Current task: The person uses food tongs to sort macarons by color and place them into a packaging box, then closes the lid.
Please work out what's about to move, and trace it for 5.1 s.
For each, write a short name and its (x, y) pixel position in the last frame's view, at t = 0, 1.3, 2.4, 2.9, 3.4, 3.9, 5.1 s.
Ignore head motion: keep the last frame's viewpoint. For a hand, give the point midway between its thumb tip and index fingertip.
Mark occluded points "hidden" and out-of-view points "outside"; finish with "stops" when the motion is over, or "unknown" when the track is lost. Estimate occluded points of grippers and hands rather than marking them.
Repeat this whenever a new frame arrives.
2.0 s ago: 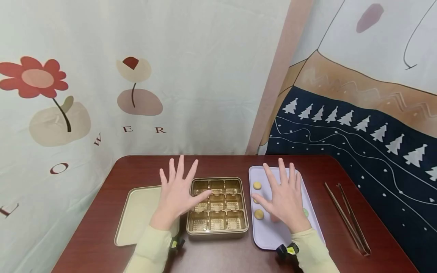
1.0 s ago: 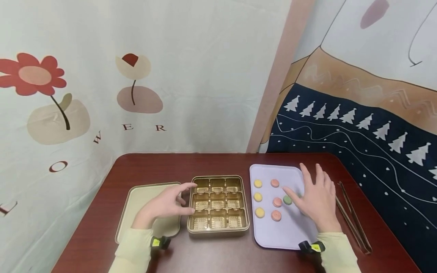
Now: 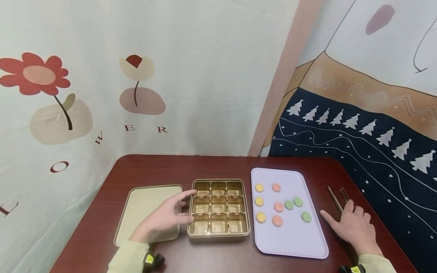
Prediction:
metal food tongs: (341, 203) (340, 205) (318, 195) (303, 198) (296, 198) (295, 198) (296, 187)
pink macaron: (277, 187) (277, 187) (277, 187) (277, 187) (277, 187) (276, 186) (275, 174)
right hand: (333, 208) (343, 216) (316, 201) (301, 202) (294, 203) (292, 203) (293, 193)

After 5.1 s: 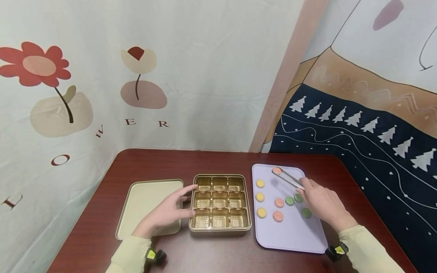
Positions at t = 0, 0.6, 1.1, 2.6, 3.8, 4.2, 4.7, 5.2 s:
metal food tongs: (298, 184) (289, 185) (271, 188) (228, 215) (241, 207) (254, 203) (275, 199) (292, 203)
pink macaron: (277, 171) (266, 172) (248, 178) (202, 214) (202, 221) stops
right hand: (294, 189) (284, 190) (267, 194) (226, 219) (239, 209) (251, 205) (273, 203) (289, 206)

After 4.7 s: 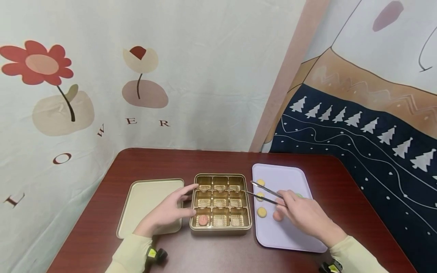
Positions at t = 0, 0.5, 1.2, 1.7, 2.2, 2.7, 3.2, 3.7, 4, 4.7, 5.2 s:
metal food tongs: (275, 199) (292, 202) (304, 207) (303, 212) (301, 214) (301, 214) (301, 213) (303, 209) (304, 202) (302, 199) (286, 195)
pink macaron: (279, 202) (279, 202) (279, 202) (279, 202) (279, 202) (278, 202) (278, 201) (279, 196) (280, 189) (277, 185) (262, 183)
right hand: (273, 202) (288, 206) (301, 212) (300, 217) (298, 219) (298, 220) (298, 219) (299, 214) (300, 207) (298, 205) (283, 200)

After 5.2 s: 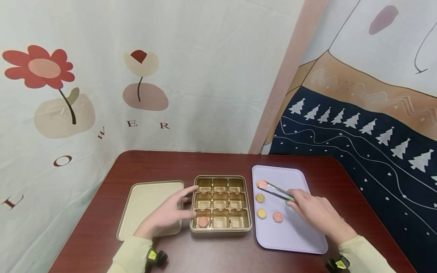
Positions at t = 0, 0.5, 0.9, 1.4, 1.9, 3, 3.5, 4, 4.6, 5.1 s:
metal food tongs: (286, 196) (268, 194) (253, 196) (237, 196) (230, 197) (233, 196) (244, 194) (257, 196) (279, 200) (297, 207)
pink macaron: (262, 184) (244, 186) (229, 189) (213, 192) (206, 193) (202, 204) stops
right hand: (283, 201) (264, 199) (250, 199) (235, 198) (227, 199) (229, 197) (241, 196) (254, 198) (277, 204) (293, 211)

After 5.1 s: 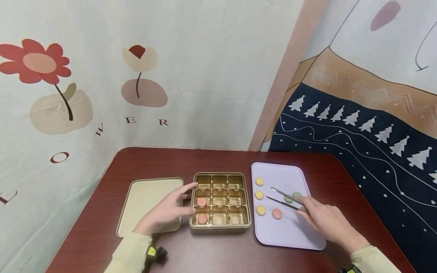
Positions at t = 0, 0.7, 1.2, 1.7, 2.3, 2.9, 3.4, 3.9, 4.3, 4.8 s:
metal food tongs: (296, 204) (305, 217) (303, 222) (301, 223) (299, 223) (300, 224) (304, 220) (304, 210) (301, 201) (297, 198)
pink macaron: (277, 214) (277, 214) (277, 214) (277, 212) (276, 212) (277, 212) (279, 207) (279, 197) (276, 188) (272, 185)
right hand: (292, 208) (300, 221) (299, 227) (297, 229) (295, 230) (296, 229) (299, 224) (299, 216) (297, 207) (292, 203)

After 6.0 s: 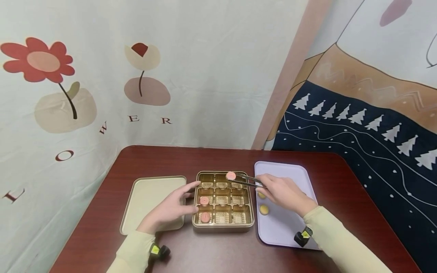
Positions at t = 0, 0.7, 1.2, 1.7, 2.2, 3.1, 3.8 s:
metal food tongs: (253, 182) (233, 179) (230, 180) (231, 181) (233, 181) (255, 182) (288, 196)
pink macaron: (231, 176) (210, 174) (208, 176) (206, 185) stops
right hand: (250, 186) (230, 181) (227, 182) (228, 182) (229, 183) (253, 187) (284, 200)

